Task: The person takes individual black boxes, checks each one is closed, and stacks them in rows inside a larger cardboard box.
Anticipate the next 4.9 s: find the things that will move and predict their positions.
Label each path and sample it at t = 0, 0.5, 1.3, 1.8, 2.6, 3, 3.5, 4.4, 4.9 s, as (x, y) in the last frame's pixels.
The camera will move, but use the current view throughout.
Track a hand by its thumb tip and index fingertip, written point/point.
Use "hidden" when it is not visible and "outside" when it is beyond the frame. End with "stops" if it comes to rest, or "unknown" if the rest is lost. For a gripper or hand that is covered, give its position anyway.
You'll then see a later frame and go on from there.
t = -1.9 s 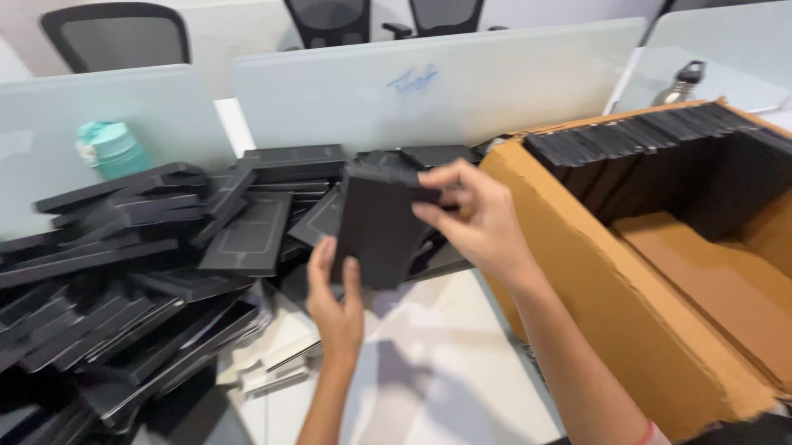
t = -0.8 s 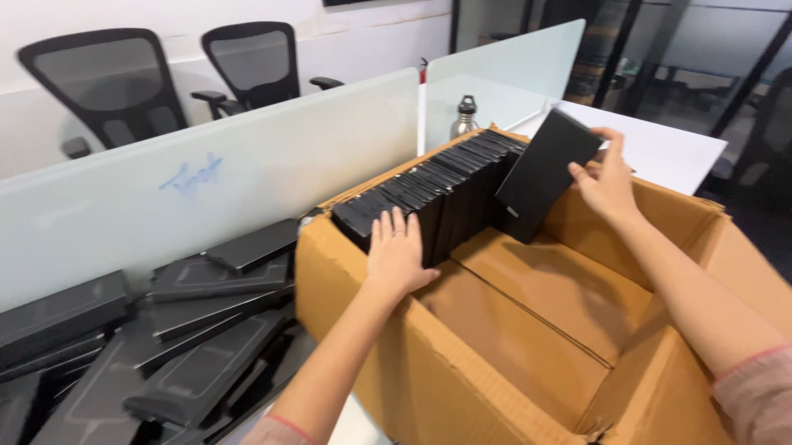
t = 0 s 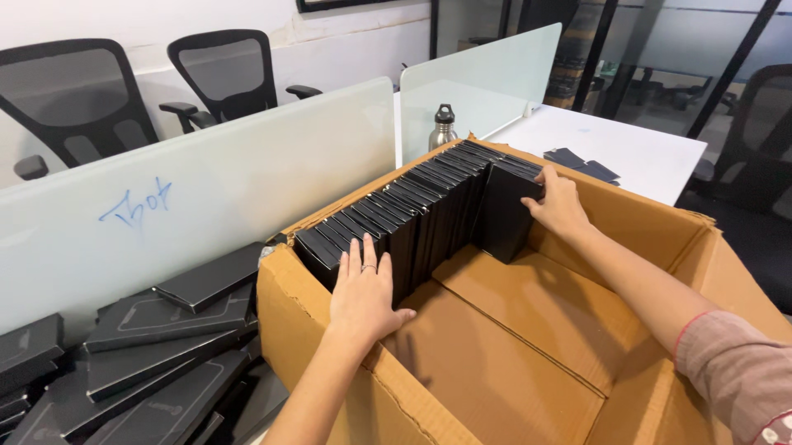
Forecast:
flat black box: (507, 213) (496, 220) (500, 254) (500, 254) (500, 254) (500, 254) hidden hidden hidden
flat black box: (213, 277) (213, 277) (213, 277) (213, 277) (178, 316) (90, 417) outside outside outside
left hand: (411, 317)/(381, 250) (407, 295)/(382, 250) (162, 336)/(110, 309) (158, 361)/(136, 329) (155, 359)/(129, 328) outside outside outside outside
right hand: (524, 200)/(540, 181) (506, 209)/(533, 168) (183, 350)/(162, 310) (187, 319)/(220, 257) (176, 368)/(179, 336) (183, 411)/(206, 368) outside outside outside

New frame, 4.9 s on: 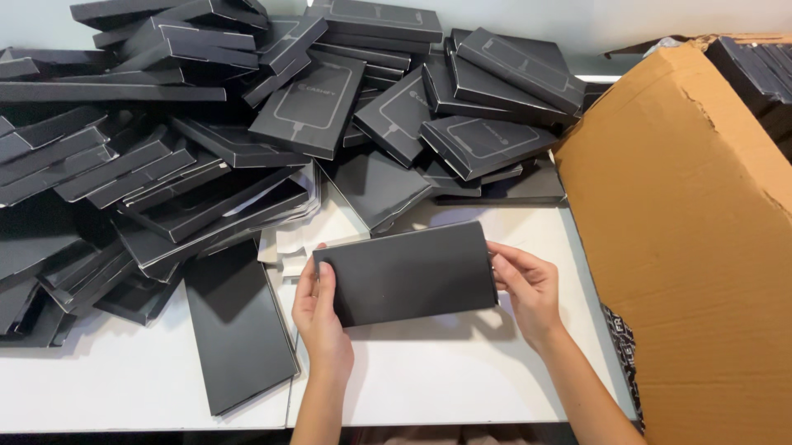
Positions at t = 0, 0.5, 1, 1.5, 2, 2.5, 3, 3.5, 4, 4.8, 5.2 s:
flat black box: (406, 274) (401, 272) (401, 272) (417, 287) hidden hidden hidden hidden hidden hidden hidden
left hand: (326, 266)/(325, 246) (318, 267)/(318, 248) (314, 269)/(312, 250) (356, 283)/(323, 253) (468, 339)/(411, 247) (417, 401)/(375, 293) (414, 406)/(359, 355) (410, 409)/(334, 371) (422, 413)/(327, 326) (417, 305)/(405, 268) (438, 308)/(424, 289)
right hand: (500, 259)/(487, 244) (491, 263)/(479, 245) (482, 267)/(486, 239) (503, 274)/(510, 245) (458, 296)/(461, 270) (418, 324)/(391, 286) (448, 347)/(420, 327) (445, 354)/(424, 337) (424, 343)/(401, 327) (459, 271)/(430, 266) (467, 274)/(465, 275)

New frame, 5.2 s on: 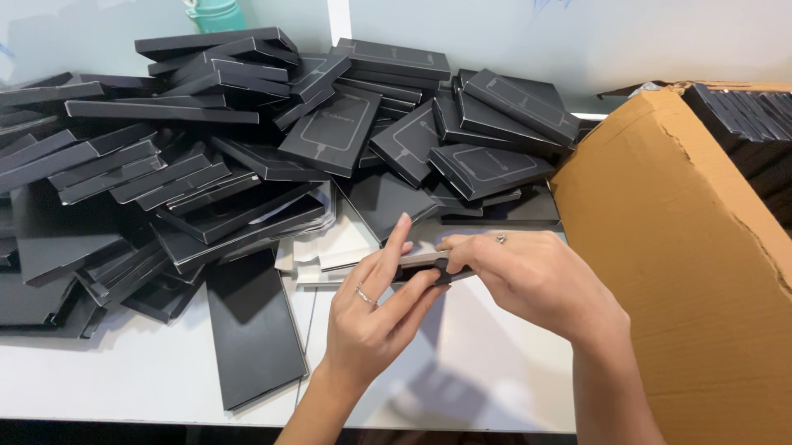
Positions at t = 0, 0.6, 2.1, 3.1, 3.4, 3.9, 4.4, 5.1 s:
flat black box: (423, 266) (441, 243) (433, 236) (579, 30) outside outside outside outside
left hand: (440, 290)/(429, 271) (418, 245)/(418, 233) (422, 237)/(421, 216) (500, 96)/(493, 59) (667, 104)/(677, 62) (785, 163)/outside (740, 212)/(745, 164) (759, 211)/(733, 183)
right hand: (466, 260)/(464, 259) (476, 235)/(465, 215) (474, 226)/(464, 203) outside outside outside outside outside

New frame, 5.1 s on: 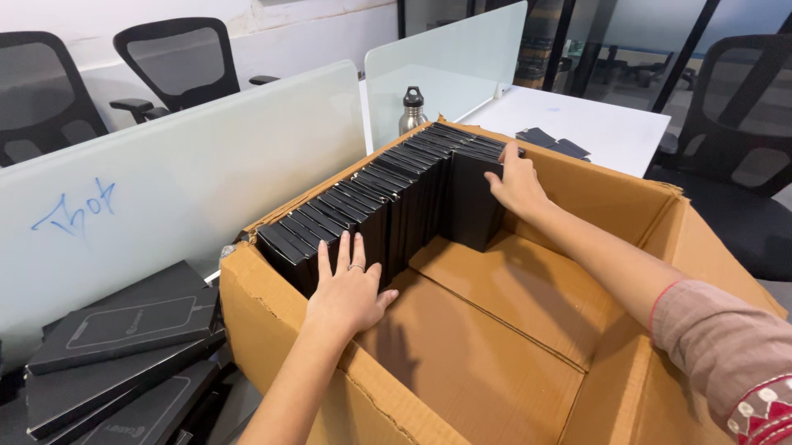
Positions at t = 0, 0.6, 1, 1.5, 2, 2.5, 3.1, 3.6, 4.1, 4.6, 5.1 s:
flat black box: (475, 200) (476, 201) (488, 217) (488, 217) (488, 217) (488, 217) (488, 217) hidden hidden hidden hidden
flat black box: (124, 328) (124, 328) (124, 328) (124, 328) (142, 328) outside outside outside outside outside outside
left hand: (394, 292)/(372, 271) (387, 258)/(377, 256) (317, 246)/(290, 218) (101, 362)/(53, 330) (104, 373)/(68, 345) outside outside outside outside outside outside
right hand: (487, 174)/(505, 158) (471, 190)/(489, 147) (321, 211)/(321, 201) (168, 372)/(143, 318) (225, 345)/(183, 318) (105, 370)/(75, 348) outside outside outside outside outside

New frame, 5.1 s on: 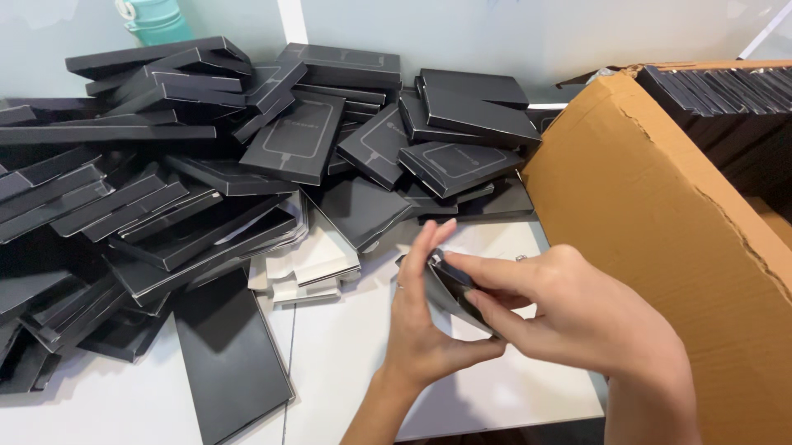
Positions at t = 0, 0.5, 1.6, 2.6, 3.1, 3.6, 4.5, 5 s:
flat black box: (455, 294) (446, 279) (399, 280) (397, 300) (417, 259) (438, 277) (445, 284) (439, 285)
left hand: (501, 336)/(426, 225) (484, 330)/(420, 231) (436, 331)/(385, 288) (430, 346)/(354, 317) (464, 299)/(418, 265) (390, 244)/(375, 218) (420, 268)/(414, 245) (411, 264)/(419, 244)
right hand: (480, 302)/(452, 255) (456, 320)/(427, 238) (417, 278)/(398, 217) (416, 299)/(389, 233) (437, 247)/(417, 217) (457, 228)/(441, 212) (486, 266)/(465, 245) (483, 258)/(469, 248)

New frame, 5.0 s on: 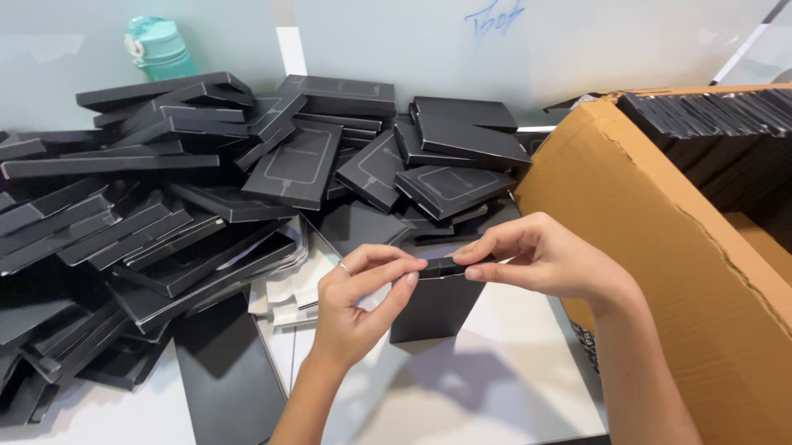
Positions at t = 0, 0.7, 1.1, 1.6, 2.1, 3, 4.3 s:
flat black box: (436, 300) (499, 194) outside outside outside outside outside
left hand: (409, 280)/(416, 262) (449, 226)/(382, 164) (705, 111)/(651, 36) (697, 181)/(697, 104) (665, 199)/(687, 121) (700, 183)/(722, 98) (434, 180)/(430, 149)
right hand: (477, 274)/(464, 265) (561, 226)/(562, 183) outside outside outside outside (515, 196)/(498, 156)

